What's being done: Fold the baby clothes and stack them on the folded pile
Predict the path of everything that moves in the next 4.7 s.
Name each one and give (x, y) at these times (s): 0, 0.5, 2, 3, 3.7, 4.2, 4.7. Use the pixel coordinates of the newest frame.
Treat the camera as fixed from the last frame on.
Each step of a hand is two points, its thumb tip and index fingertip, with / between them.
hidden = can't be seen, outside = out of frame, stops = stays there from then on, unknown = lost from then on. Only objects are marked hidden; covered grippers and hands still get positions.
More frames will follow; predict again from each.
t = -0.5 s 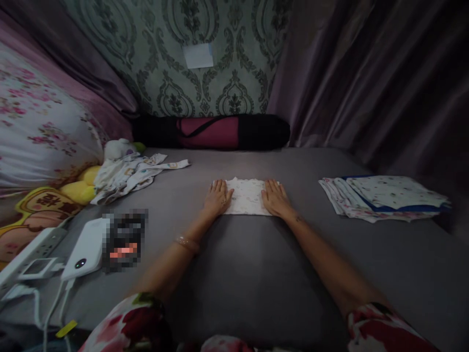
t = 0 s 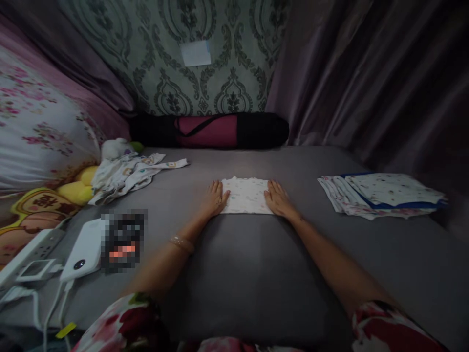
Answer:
white baby garment with tiny print: (245, 196) (245, 196) (245, 196) (245, 196) (247, 196) (247, 197) (246, 183)
left hand: (227, 191)/(220, 183) (226, 192)/(220, 184) (222, 189)/(224, 183) (232, 194)/(228, 186) (221, 183)/(223, 183) (220, 185)/(222, 183) (218, 166)/(220, 164)
right hand: (266, 192)/(269, 183) (269, 192)/(272, 183) (231, 192)/(234, 180) (238, 194)/(239, 184) (270, 182)/(269, 184) (271, 184)/(268, 183) (276, 171)/(274, 170)

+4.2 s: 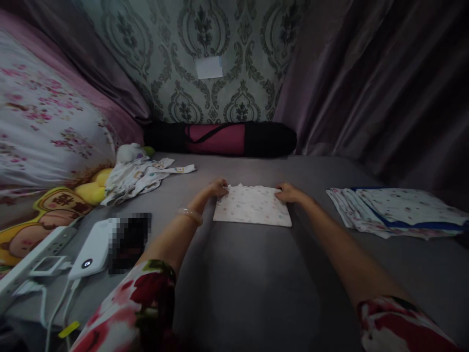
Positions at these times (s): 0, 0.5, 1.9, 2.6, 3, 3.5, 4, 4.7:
white baby garment with tiny print: (252, 205) (252, 191) (252, 204) stops
left hand: (225, 192)/(227, 190) (225, 173)/(227, 171) (146, 244)/(134, 243) (213, 203)/(214, 203) (245, 197)/(248, 189) (246, 197)/(246, 189) (247, 200)/(245, 191) (251, 198)/(249, 190)
right hand: (278, 193)/(274, 192) (283, 181)/(280, 179) (283, 223)/(283, 210) (275, 198)/(272, 190) (250, 197)/(250, 188) (248, 199)/(248, 189) (249, 202)/(250, 192) (252, 200)/(253, 191)

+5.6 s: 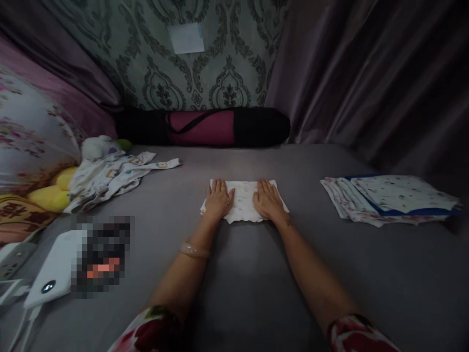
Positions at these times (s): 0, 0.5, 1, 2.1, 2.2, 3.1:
left hand: (233, 190)/(223, 182) (225, 188)/(216, 181) (216, 180)/(213, 175) (204, 176)/(206, 176) (208, 177)/(209, 175) (233, 193)/(227, 184)
right hand: (256, 193)/(259, 182) (265, 190)/(269, 182) (249, 190)/(254, 178) (214, 202)/(217, 188) (214, 201)/(217, 188) (248, 194)/(252, 183)

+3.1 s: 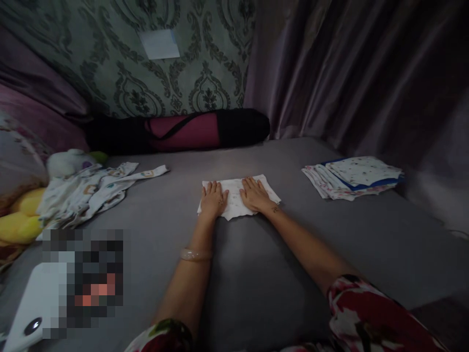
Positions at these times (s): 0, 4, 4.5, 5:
white baby garment with tiny print: (237, 197) (356, 170) (358, 169) (360, 170)
right hand: (241, 190)/(243, 180) (410, 148)/(403, 150) (369, 168)/(366, 166) (317, 196)/(308, 194)

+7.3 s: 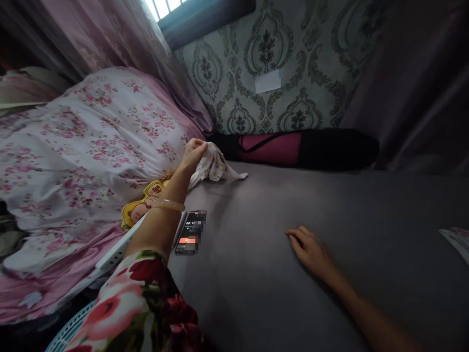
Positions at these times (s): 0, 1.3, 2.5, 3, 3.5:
lion-print baby shirt: (214, 163) (313, 185) (325, 238) (336, 242) (340, 249)
right hand: (292, 237)/(285, 235) (337, 205)/(333, 205) (340, 229)/(336, 222) (380, 242)/(374, 240) (408, 269)/(391, 260)

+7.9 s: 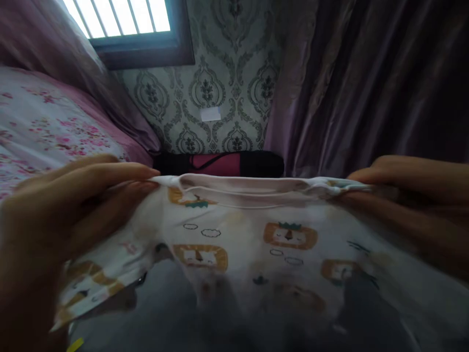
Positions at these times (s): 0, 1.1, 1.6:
right hand: (346, 202)/(337, 195) (264, 205)/(266, 208) (256, 202)/(255, 202)

